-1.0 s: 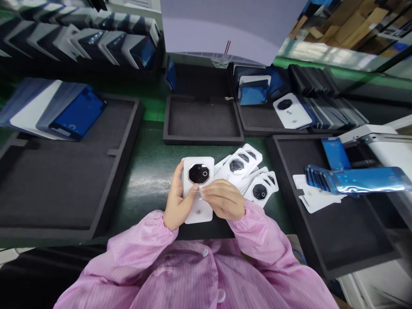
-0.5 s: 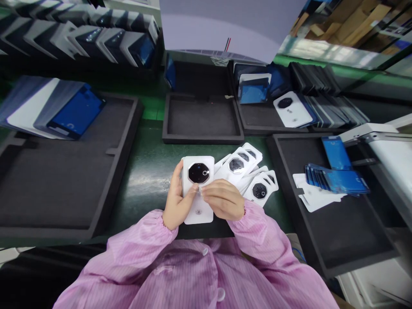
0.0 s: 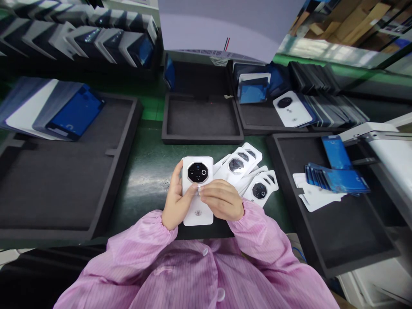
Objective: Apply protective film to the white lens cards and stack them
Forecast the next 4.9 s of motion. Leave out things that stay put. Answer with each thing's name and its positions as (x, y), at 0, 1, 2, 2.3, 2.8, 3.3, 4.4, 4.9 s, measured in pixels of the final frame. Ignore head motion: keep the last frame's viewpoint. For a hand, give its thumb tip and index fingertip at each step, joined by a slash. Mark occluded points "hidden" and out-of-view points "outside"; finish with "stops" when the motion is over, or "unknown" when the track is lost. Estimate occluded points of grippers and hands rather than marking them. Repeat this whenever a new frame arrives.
white lens card: (198, 191) (202, 193) (223, 181) (225, 175) stops
left hand: (198, 182)/(184, 160) (200, 185)/(189, 163) (197, 182)/(184, 161) (200, 189)/(193, 169) (197, 183)/(185, 163) stops
right hand: (204, 200)/(199, 201) (206, 185)/(217, 161) (222, 169)/(227, 159) (211, 176)/(216, 173) (204, 194)/(200, 197) (206, 200)/(200, 202) (208, 196)/(202, 198) (210, 178)/(219, 161)

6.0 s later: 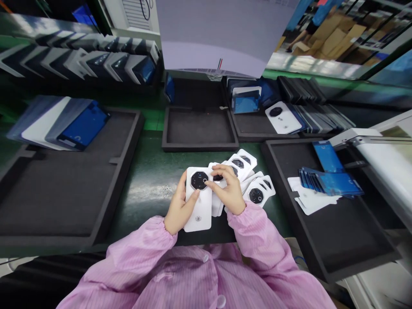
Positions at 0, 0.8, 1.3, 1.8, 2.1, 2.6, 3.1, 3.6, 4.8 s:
white lens card: (198, 198) (197, 197) (197, 197) (197, 196) (197, 196) (199, 197) (232, 177) (216, 175) (216, 175)
small bunch of white lens cards: (198, 198) (197, 197) (197, 197) (197, 196) (196, 196) (197, 197) (191, 191) (201, 197) (195, 195)
left hand: (199, 190)/(187, 170) (197, 189)/(187, 169) (196, 191)/(186, 168) (195, 190)/(186, 168) (195, 190)/(186, 169) (199, 191)/(187, 169) (188, 181)/(177, 166) (200, 194)/(193, 173) (195, 187)/(185, 168)
right hand: (206, 181)/(211, 176) (204, 197)/(201, 201) (204, 204)/(198, 204) (204, 200)/(199, 200) (206, 195)/(201, 195) (205, 185)/(212, 165) (240, 164)/(249, 154) (208, 180)/(212, 178) (201, 202)/(196, 202)

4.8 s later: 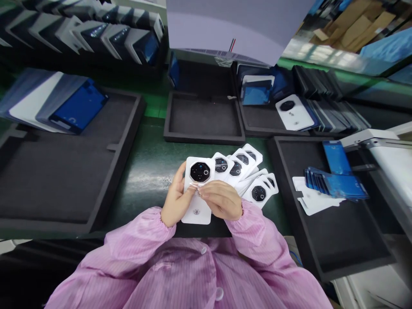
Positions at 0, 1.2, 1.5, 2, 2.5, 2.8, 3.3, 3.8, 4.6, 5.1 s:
small bunch of white lens cards: (198, 190) (198, 189) (198, 189) (212, 199) (217, 189) (221, 189) (225, 186) hidden hidden hidden
stack of white lens cards: (248, 180) (248, 180) (248, 180) (248, 180) (244, 200) (242, 201) (262, 218) (252, 204) (238, 184) (237, 191)
left hand: (198, 181)/(188, 160) (199, 182)/(188, 162) (200, 182)/(189, 161) (219, 189)/(211, 176) (221, 183)/(218, 173) (226, 182)/(224, 172) (230, 180)/(229, 163) (211, 162)/(212, 156) (227, 209)/(224, 176) (229, 213)/(221, 175)
right hand: (203, 198)/(199, 198) (204, 198)/(199, 196) (204, 197)/(199, 197) (260, 177)/(277, 162) (248, 201)/(270, 176) (244, 199)/(262, 172) (276, 214)/(282, 198) unknown

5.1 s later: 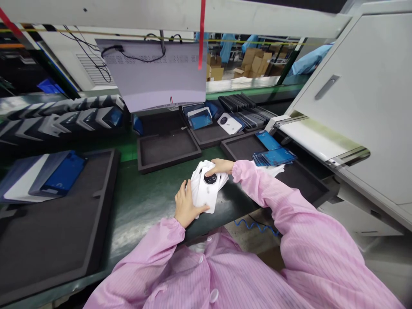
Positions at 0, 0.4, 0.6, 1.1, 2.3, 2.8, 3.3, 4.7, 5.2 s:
stack of white lens cards: (206, 187) (195, 193) (193, 196) (188, 196) (188, 198) (190, 195) (188, 194) (188, 197) (189, 198)
left hand: (208, 207)/(190, 180) (191, 203)/(159, 183) (187, 204)/(168, 186) (179, 205)/(152, 176) (181, 207)/(165, 179) (182, 202)/(170, 186) (181, 201)/(164, 180) (175, 204)/(171, 189) (180, 204)/(168, 186)
right hand: (205, 176)/(208, 170) (210, 194)/(215, 177) (208, 203)/(212, 182) (204, 207)/(208, 184) (200, 209)/(199, 191) (200, 206)/(204, 177) (197, 209)/(207, 171) (203, 206)/(199, 192) (210, 195)/(208, 196)

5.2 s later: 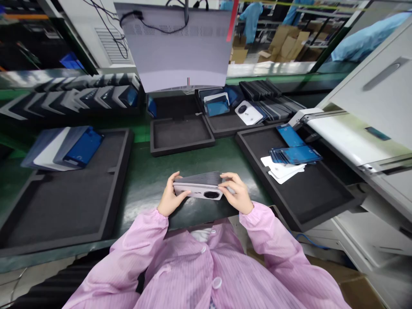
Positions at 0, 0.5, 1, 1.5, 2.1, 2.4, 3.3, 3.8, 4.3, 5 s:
stack of white lens cards: (198, 186) (201, 185) (201, 181) (198, 183) (203, 185) (202, 185) (154, 160) (83, 138) (97, 129) (86, 143)
left hand: (189, 191)/(178, 172) (188, 190)/(181, 178) (188, 189)/(181, 178) (178, 184)/(181, 177) (198, 201)/(186, 180) (195, 196)/(184, 179) (150, 159)/(157, 151) (100, 136)/(94, 135) (97, 130)/(88, 129) (44, 144)/(13, 147)
right hand: (221, 186)/(219, 187) (254, 180)/(253, 183) (226, 180)/(230, 172) (218, 192)/(218, 193) (210, 193)/(214, 165) (211, 194)/(215, 165) (157, 182)/(181, 151) (84, 154)/(92, 148) (87, 138)/(86, 141) (86, 132)/(99, 128)

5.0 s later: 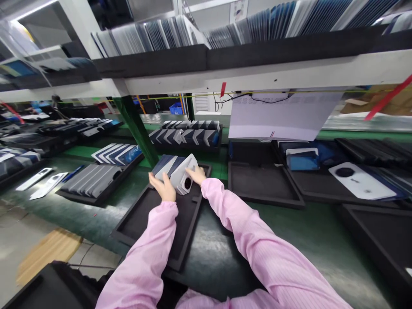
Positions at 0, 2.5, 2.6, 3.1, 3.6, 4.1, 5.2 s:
left hand: (167, 172)/(152, 170) (166, 180)/(164, 176) (157, 182)/(155, 179) (174, 178)/(163, 176) (186, 182)/(181, 174) (185, 181)/(187, 180) (188, 183)/(189, 186)
right hand: (186, 167)/(191, 164) (181, 183)/(191, 162) (181, 193)/(189, 164) (181, 190)/(185, 171) (185, 192)/(189, 170) (189, 188)/(189, 171) (191, 185)/(188, 176)

